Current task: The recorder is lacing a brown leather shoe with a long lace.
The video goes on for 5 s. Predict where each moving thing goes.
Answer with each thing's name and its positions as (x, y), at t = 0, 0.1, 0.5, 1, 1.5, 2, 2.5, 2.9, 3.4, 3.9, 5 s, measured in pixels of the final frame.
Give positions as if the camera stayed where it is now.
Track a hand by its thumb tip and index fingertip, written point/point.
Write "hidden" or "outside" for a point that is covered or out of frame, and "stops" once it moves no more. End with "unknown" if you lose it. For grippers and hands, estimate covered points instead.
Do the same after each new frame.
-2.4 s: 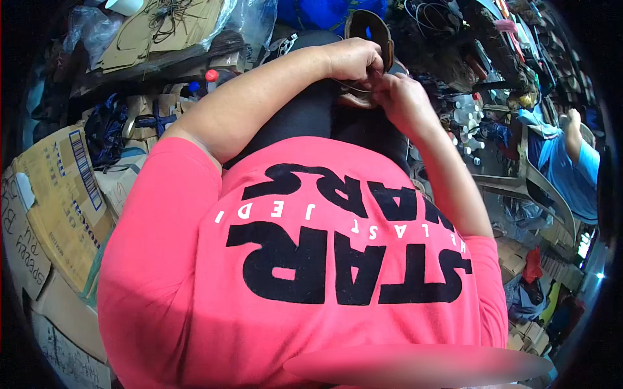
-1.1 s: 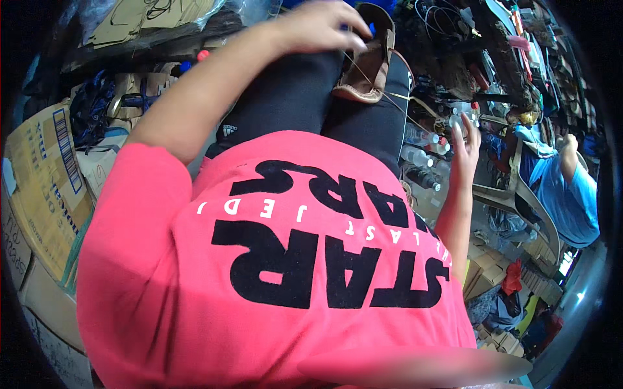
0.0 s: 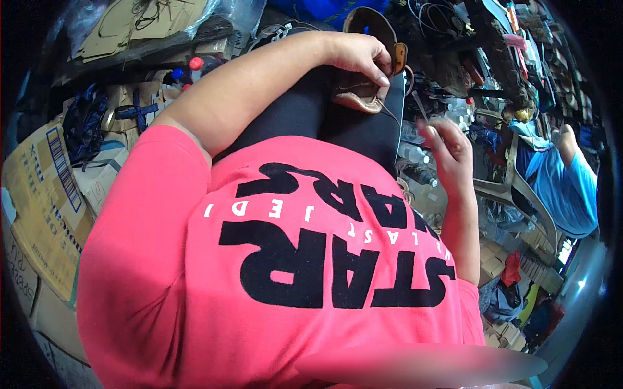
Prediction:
long tan lace: (384, 104) (389, 104) (385, 102) (383, 98) (375, 92) (373, 91) (374, 95) (373, 95) (374, 96) (374, 94) (379, 96)
left hand: (383, 87)/(383, 79) (383, 90)/(386, 83) (377, 88)/(384, 86) (378, 91)/(386, 86) (355, 45)/(382, 43) (351, 83)/(356, 79) (350, 84)/(360, 84) (354, 85)/(363, 84) (357, 85)/(364, 86) (361, 87)/(369, 84) (362, 88)/(360, 82)
right hand: (425, 131)/(423, 129) (417, 123)/(411, 107) (411, 117)/(402, 104) (407, 108)/(398, 98) (396, 109)/(390, 98) (393, 118)/(384, 100) (399, 108)/(385, 96) (395, 106)/(384, 94) (398, 113)/(384, 95) (391, 108)/(381, 94) (396, 115)/(399, 109)

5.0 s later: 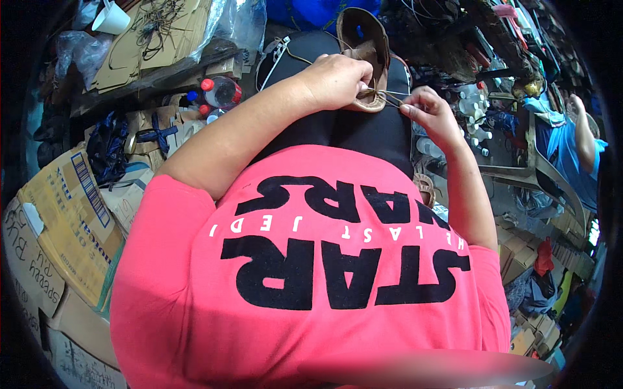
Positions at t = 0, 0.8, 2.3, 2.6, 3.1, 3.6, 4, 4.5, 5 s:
left hand: (363, 87)/(361, 82) (345, 90)/(346, 88) (374, 91)/(372, 76) (372, 92)/(379, 85) (360, 89)/(373, 83) (359, 82)/(369, 57) (310, 42)/(304, 47) (289, 18)/(278, 52) (328, 38)/(331, 29)
right hand: (402, 109)/(405, 103) (404, 97)/(399, 93) (400, 92)/(395, 88) (394, 101)/(389, 94) (392, 94)/(384, 94) (383, 94)/(386, 95) (501, 117)/(490, 103) (435, 125)/(442, 134) (469, 96)/(467, 87)

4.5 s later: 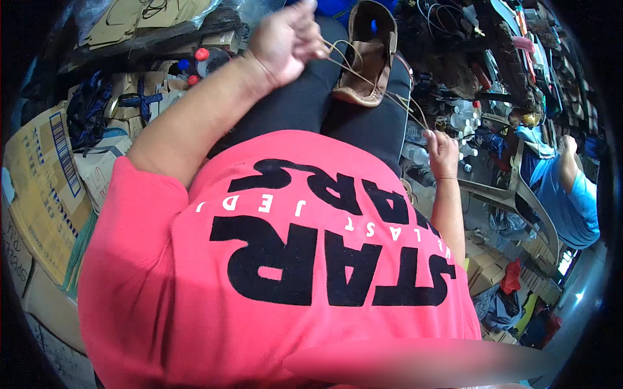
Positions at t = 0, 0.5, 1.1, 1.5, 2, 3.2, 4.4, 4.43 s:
long tan lace: (378, 88) (377, 87) (387, 100) (394, 102) (385, 94) (377, 86) stops
left hand: outside/(286, 30) (341, 27)/(345, 19) (386, 86)/(388, 56) (389, 84)/(392, 58) (382, 78)/(389, 71) outside (360, 79)/(373, 80) (359, 81)/(371, 80)
right hand: (427, 133)/(432, 143) (468, 113)/(467, 103) (395, 114)/(404, 119) (412, 129)/(421, 144) (408, 113)/(401, 98) (396, 106)/(389, 91) stops

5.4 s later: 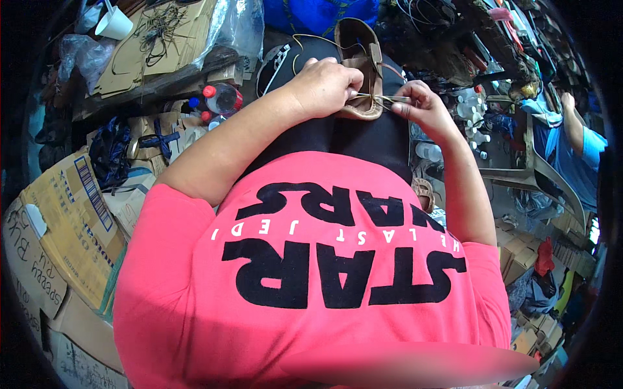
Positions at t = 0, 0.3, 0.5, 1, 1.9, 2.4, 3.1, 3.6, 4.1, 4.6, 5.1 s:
long tan lace: (379, 98) (382, 97) (382, 97) (371, 95) (364, 94) (377, 98) (365, 100) (370, 102) (372, 100) (368, 95) (365, 123)
left hand: (352, 93)/(350, 90) (364, 95)/(363, 92) (363, 96)/(360, 91) (297, 79)/(303, 78) (228, 59)/(225, 40) (370, 97)/(368, 84) (359, 95)/(370, 89) (357, 90)/(362, 60) (278, 14)/(293, 34) (237, 39)/(241, 54) (343, 115)/(347, 101)
right hand: (394, 106)/(398, 103) (417, 95)/(422, 93) (418, 81)/(422, 77) (423, 104)/(422, 101) (458, 141)/(458, 134) (393, 99)/(388, 94) (388, 101)/(380, 99) (385, 104)/(383, 95) (435, 120)/(433, 124) (487, 125)/(472, 112) (561, 193)/(536, 166)

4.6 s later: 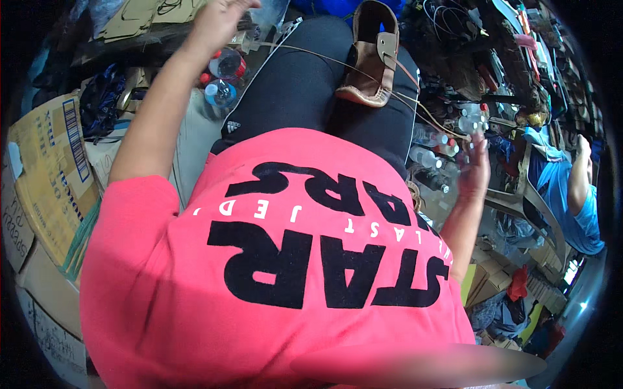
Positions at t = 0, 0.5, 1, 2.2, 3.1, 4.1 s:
brown leather shoe: (371, 55) (373, 49) (371, 44) (358, 43) (372, 48) (364, 52)
long tan lace: (380, 83) (379, 103) (379, 103) (379, 103) (377, 86) (384, 92)
left hand: (259, 1)/(259, 16) (349, 99)/(357, 84) (347, 96)/(355, 83) (346, 101)/(344, 95) (389, 80)/(393, 44) (376, 72)/(382, 65)
right hand: (489, 142)/(476, 127) (558, 219)/(539, 187) (541, 200)/(523, 173) (504, 130)/(492, 118) (388, 88)/(398, 92) (404, 99)/(397, 88)

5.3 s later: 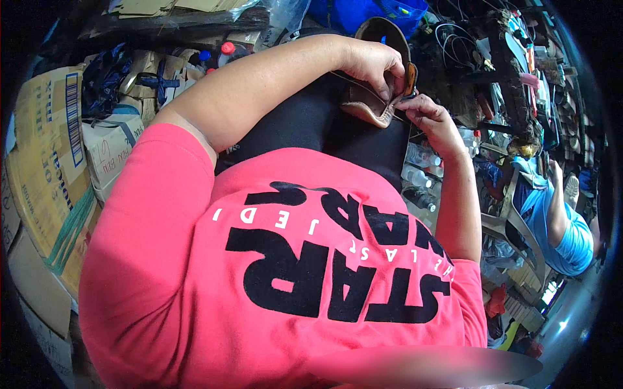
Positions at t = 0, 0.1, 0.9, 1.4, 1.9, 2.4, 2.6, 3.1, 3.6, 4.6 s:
left hand: (381, 101)/(394, 95) (381, 102)/(393, 96) (356, 91)/(363, 88) (341, 94)/(350, 92) (353, 91)/(364, 91) (358, 93)/(366, 92) (363, 93)/(369, 94) (361, 95)/(369, 95) (362, 98)/(373, 94) (366, 95)/(364, 93)
right hand: (406, 114)/(398, 107) (402, 113)/(396, 107) (401, 124)/(391, 107) (401, 122)/(391, 109) (404, 115)/(391, 105) (403, 115)/(390, 105) (402, 114)/(389, 103) (402, 115)/(391, 104) (398, 118)/(390, 104) (400, 121)/(404, 118)

